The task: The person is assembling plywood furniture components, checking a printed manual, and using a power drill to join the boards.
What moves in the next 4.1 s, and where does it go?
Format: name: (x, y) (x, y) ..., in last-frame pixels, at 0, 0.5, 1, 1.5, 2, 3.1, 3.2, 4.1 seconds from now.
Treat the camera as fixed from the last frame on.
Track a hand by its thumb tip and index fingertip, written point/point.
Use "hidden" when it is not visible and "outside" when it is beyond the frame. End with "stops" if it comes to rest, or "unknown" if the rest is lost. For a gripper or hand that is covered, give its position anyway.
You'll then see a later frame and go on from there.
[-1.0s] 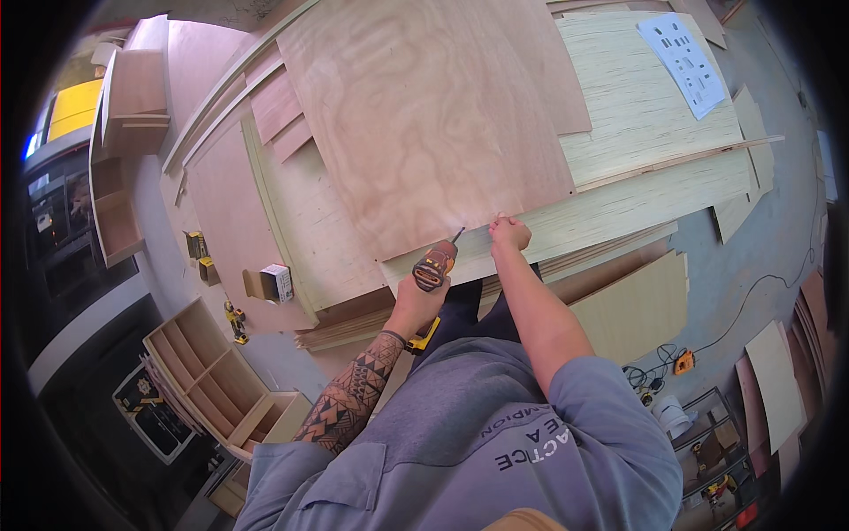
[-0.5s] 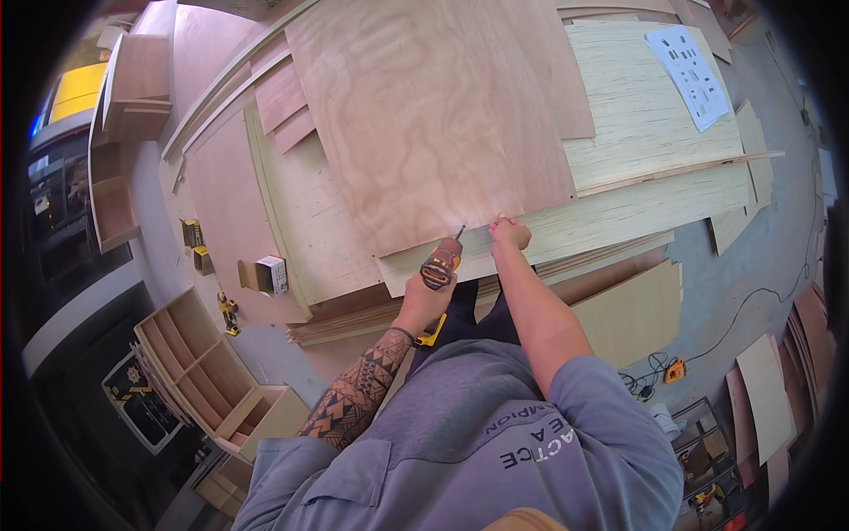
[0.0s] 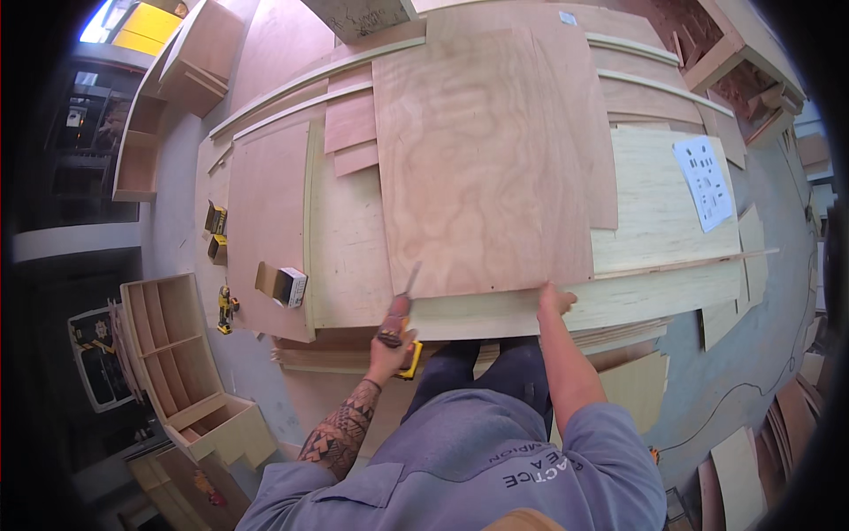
red and yellow cordless drill with long bit: (397, 325) (334, 288) (335, 290) (335, 290) (335, 290) (335, 290) (335, 290) (317, 265)
large plywood panel with attached edge strip: (467, 166) (480, 165) (464, 173) (472, 168) (511, 104) (480, 110) (480, 108) (323, 162)
left hand: (416, 333)/(403, 329) (350, 280)/(340, 283) (392, 297)/(409, 302) (410, 272)/(403, 272) (466, 235)/(460, 214) (349, 344)/(349, 340) (348, 348)/(348, 345) (259, 322)/(256, 321)
right hand: (549, 285)/(567, 292) (579, 288)/(601, 270) (556, 317)/(584, 304) (547, 335)/(571, 320) (526, 237)/(546, 224) (520, 251)/(524, 249) (520, 251)/(523, 247) (320, 273)/(325, 257)

